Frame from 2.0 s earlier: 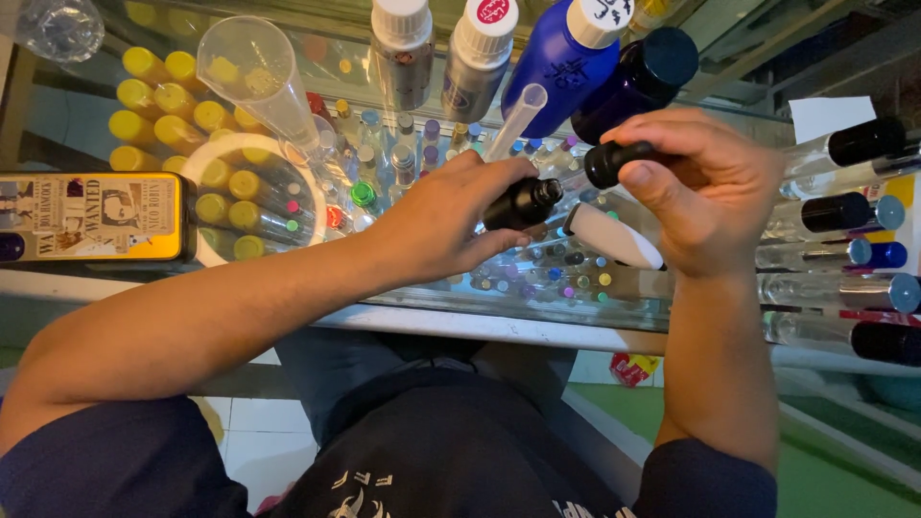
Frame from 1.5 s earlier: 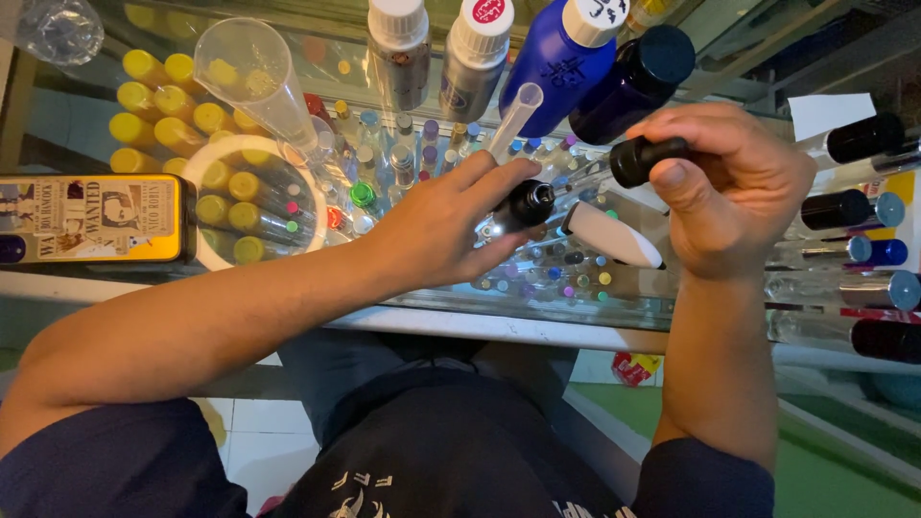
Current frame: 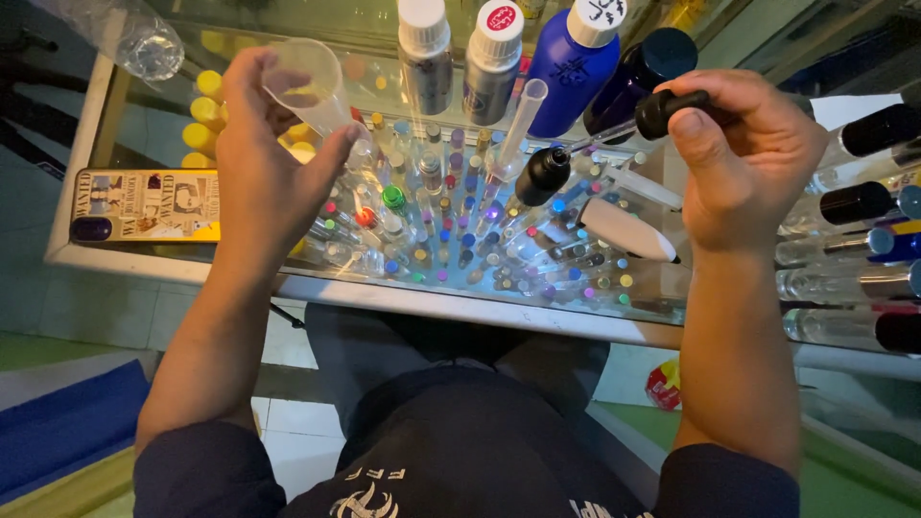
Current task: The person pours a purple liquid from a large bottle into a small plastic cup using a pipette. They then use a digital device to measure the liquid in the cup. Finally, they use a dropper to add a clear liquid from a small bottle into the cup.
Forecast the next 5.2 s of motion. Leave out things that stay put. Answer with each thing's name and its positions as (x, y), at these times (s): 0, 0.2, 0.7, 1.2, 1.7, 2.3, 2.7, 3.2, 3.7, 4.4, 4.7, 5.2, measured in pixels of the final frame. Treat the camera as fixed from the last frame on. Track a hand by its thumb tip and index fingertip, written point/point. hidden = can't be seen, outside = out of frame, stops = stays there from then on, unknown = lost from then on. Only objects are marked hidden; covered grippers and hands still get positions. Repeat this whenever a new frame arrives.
glass dropper with black cap and bulb: (649, 118) (655, 113) (673, 106) (700, 75) (642, 86) (649, 121) (643, 115) (653, 111) (645, 114) (653, 114) stops
clear plastic measuring cup: (317, 98) (377, 137) (502, 198) stops
left hand: (356, 132)/(279, 58) (404, 174)/(361, 110) (510, 249)/(470, 142) (528, 467)/(539, 437) (512, 408)/(531, 398) (500, 431)/(532, 411) stops
right hand: (680, 111)/(679, 90) (689, 104)/(687, 84) (715, 101)/(707, 78) (757, 66)/(742, 44) (694, 77)/(685, 50) (698, 115)/(695, 91) (689, 110)/(689, 76) (706, 102)/(704, 83) (697, 103)/(696, 83) (705, 101)/(701, 87) stops

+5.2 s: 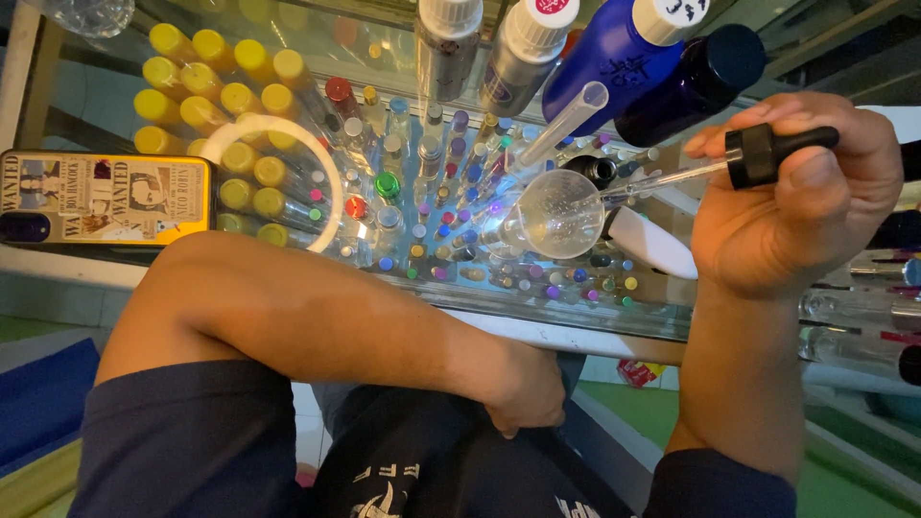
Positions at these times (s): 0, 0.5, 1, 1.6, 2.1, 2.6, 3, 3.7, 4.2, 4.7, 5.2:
glass dropper with black cap and bulb: (731, 161) (743, 165) (736, 170) (740, 176) (724, 184) (724, 184) (702, 190) (709, 189) (688, 185) (695, 188) (694, 192)
right hand: (801, 156)/(792, 132) (813, 156)/(798, 132) (808, 160)/(791, 136) (812, 170)/(790, 138) (793, 173)/(781, 149) (793, 174)/(780, 147) (766, 184)/(753, 151) (778, 178)/(760, 153) (753, 183)/(740, 150) stops

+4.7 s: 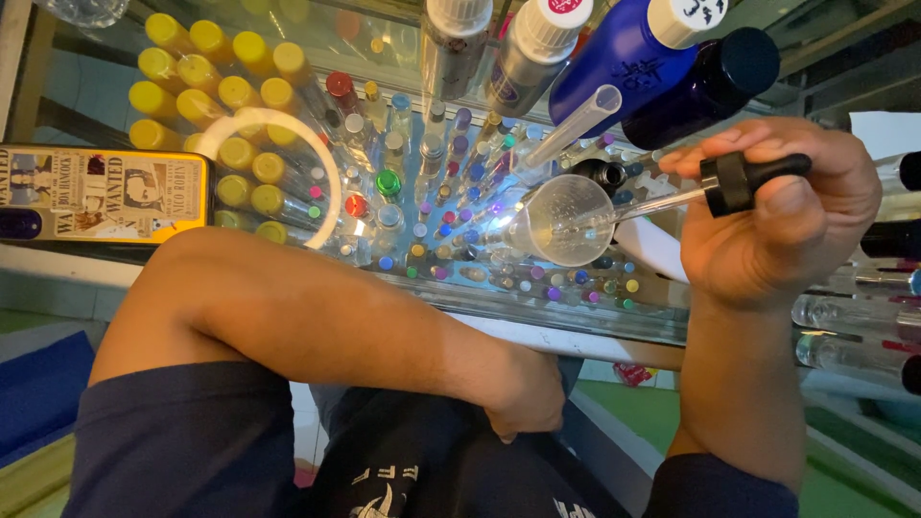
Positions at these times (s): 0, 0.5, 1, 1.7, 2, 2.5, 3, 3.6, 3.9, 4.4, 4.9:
glass dropper with black cap and bulb: (707, 190) (706, 194) (704, 178) (707, 171) (708, 168) (709, 168) (711, 168) (734, 164) (733, 165) (725, 178) (723, 181)
right hand: (774, 182)/(763, 157) (774, 185)/(758, 156) (762, 176)/(756, 143) (771, 174)/(760, 127) (767, 168)/(760, 137) (770, 164)/(767, 138) (770, 168)/(772, 139) (799, 158)/(786, 131) (797, 161)/(788, 132) (791, 171)/(778, 144) (794, 173)/(781, 146)

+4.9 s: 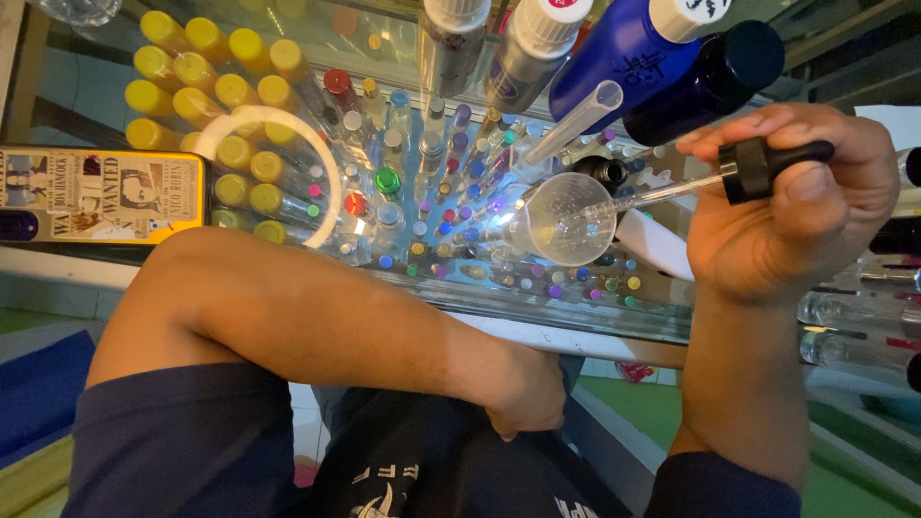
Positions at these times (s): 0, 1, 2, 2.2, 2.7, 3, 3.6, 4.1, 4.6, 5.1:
glass dropper with black cap and bulb: (724, 176) (729, 174) (690, 149) (633, 185) (620, 196) (614, 197) (597, 304) (570, 276) (555, 267) (568, 281)
small black bottle: (599, 174) (599, 174) (599, 174) (599, 174) (599, 174) (570, 213) (528, 320) (504, 280) (505, 298) (511, 297)
clear plastic measuring cup: (558, 222) (558, 222) (558, 222) (558, 222) (521, 227) (446, 179) (421, 155) stops
left hand: (504, 441)/(542, 416) (505, 441)/(540, 416) (515, 446)/(547, 424) (562, 484)/(569, 462) (555, 279)/(487, 186) (480, 214)/(419, 154) (535, 330)/(517, 250) (512, 302)/(511, 234) (509, 313)/(513, 247) (513, 309)/(515, 245)
right hand: (796, 168)/(784, 140) (796, 165)/(785, 140) (713, 144)/(731, 103) (630, 175)/(626, 143) (579, 207)/(592, 176) (573, 202)/(590, 172) (559, 288)/(533, 288) (560, 277)/(529, 249) (552, 270)/(563, 252) (547, 278)/(526, 251)

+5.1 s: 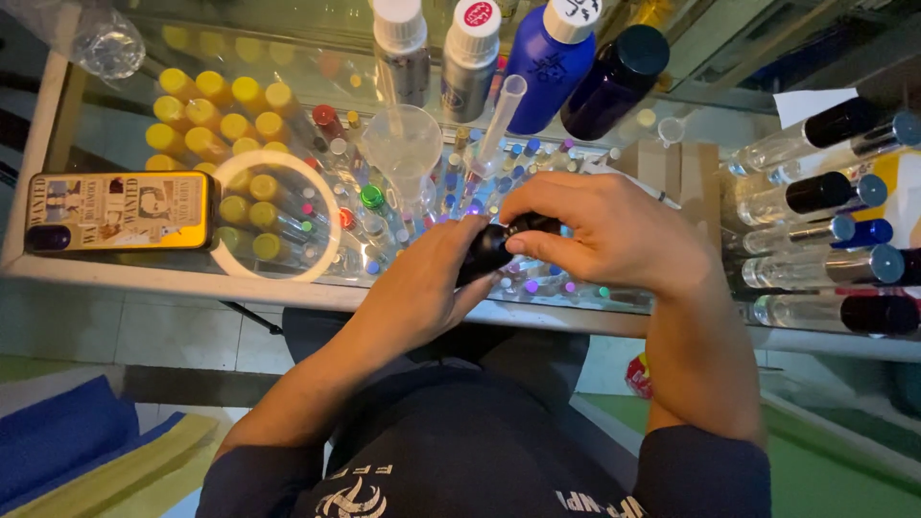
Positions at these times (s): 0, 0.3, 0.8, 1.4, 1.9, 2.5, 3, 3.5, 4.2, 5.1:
glass dropper with black cap and bulb: (525, 229) (578, 219) (768, 74) (710, 75) (705, 74) (711, 34) stops
small black bottle: (484, 252) (526, 243) (705, 103) (666, 110) (662, 112) (661, 77) stops
clear plastic measuring cup: (404, 155) (404, 155) (404, 155) (404, 155) (404, 155) (404, 155) (404, 155) (468, 139) (505, 162) (553, 145)
white handheld electric mixer: (624, 215) (624, 215) (624, 215) (624, 215) (624, 215) (624, 215) (601, 211) (751, 32) (878, 36) (780, 75)
left hand: (495, 278)/(489, 219) (508, 302)/(492, 219) (517, 305)/(504, 220) (519, 309)/(509, 227) (516, 309)/(505, 227) (497, 308)/(480, 270) (416, 196)/(350, 109) (478, 193)/(485, 129) (488, 202)/(524, 143) (508, 180)/(529, 100)
right hand: (514, 236)/(495, 215) (560, 242)/(556, 204) (737, 74)/(814, 47) (680, 89)/(712, 85) (704, 96)/(740, 80) (613, 163)/(675, 62) (592, 238)/(604, 197) (691, 110)/(702, 5) (918, 73)/outside (858, 101)/(830, 43)

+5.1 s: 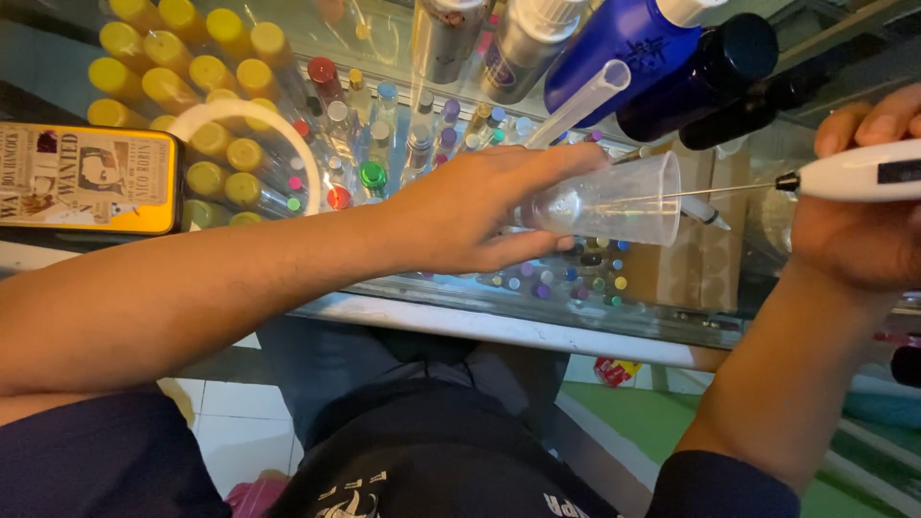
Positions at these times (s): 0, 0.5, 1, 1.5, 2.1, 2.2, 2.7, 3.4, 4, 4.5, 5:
clear plastic measuring cup: (607, 201) (622, 198) (631, 205) (633, 203) (637, 202) (636, 204) (632, 206) stops
white handheld electric mixer: (866, 174) (839, 185) (814, 195) (802, 198) (831, 200) (821, 200) (803, 207) (854, 212) (800, 209) (844, 200) (831, 207)
left hand: (564, 245)/(601, 164) (547, 236)/(574, 180) (551, 238)/(585, 177) (550, 237)/(582, 177) (551, 239)/(584, 178) (552, 241)/(584, 177) (548, 244)/(582, 181) (550, 243)/(580, 184) (550, 245)/(570, 193) (548, 241)/(569, 181) (553, 239)/(562, 186)
right hand: outside/(913, 141) (885, 219)/(873, 149) (846, 236)/(850, 163) (826, 240)/(855, 160) (890, 240)/(873, 166) (871, 244)/(868, 169) (816, 250)/(865, 168) (914, 254)/(886, 181) (812, 252)/(859, 170) (900, 241)/(887, 165) (881, 248)/(875, 172)

